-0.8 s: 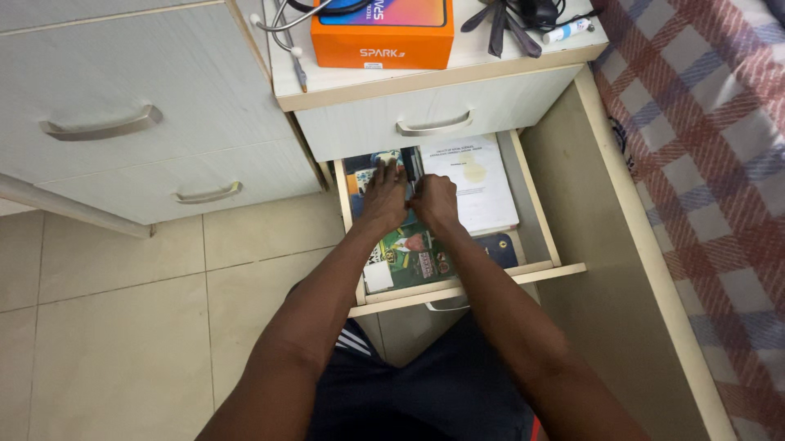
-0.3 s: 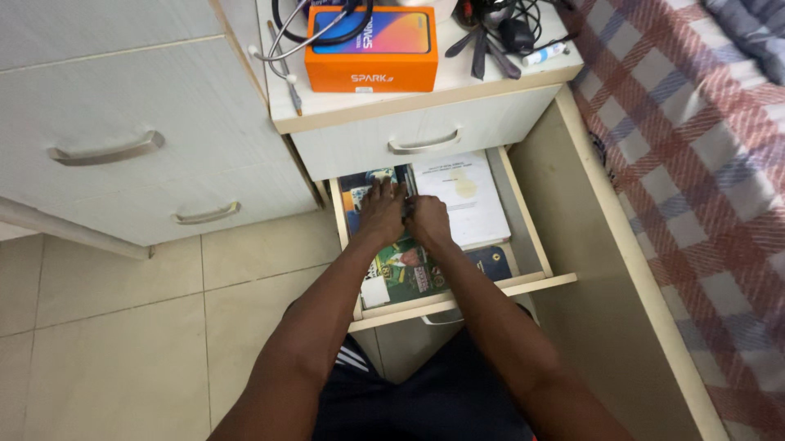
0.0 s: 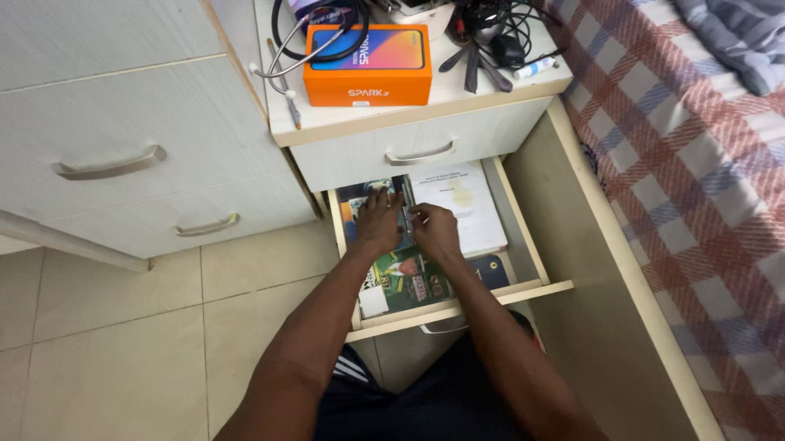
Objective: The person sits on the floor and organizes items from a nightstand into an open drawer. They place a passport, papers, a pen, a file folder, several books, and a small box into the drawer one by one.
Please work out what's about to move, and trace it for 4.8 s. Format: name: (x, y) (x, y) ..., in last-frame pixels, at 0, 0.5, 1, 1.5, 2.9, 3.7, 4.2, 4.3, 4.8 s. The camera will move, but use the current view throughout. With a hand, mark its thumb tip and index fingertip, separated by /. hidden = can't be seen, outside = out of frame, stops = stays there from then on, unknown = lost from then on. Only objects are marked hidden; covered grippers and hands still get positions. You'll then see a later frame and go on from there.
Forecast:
small black case: (507, 50) (507, 50) (518, 31) (433, 208) (456, 289) (465, 281) (466, 285) (464, 284) (458, 286)
left hand: (397, 233)/(400, 193) (411, 254)/(414, 233) (396, 278)/(398, 257) (421, 255)/(399, 209) (434, 288)/(450, 279) (445, 286)/(457, 272) (452, 275)/(457, 270) (452, 272)/(454, 268) (460, 174)/(468, 144)
right hand: (415, 218)/(412, 209) (530, 76)/(532, 69) (508, 33)/(519, 15) (435, 227)/(446, 185) (477, 296)/(455, 265) (474, 290)/(460, 263) (474, 282)/(464, 257) (474, 274)/(465, 253) (525, 116)/(528, 104)

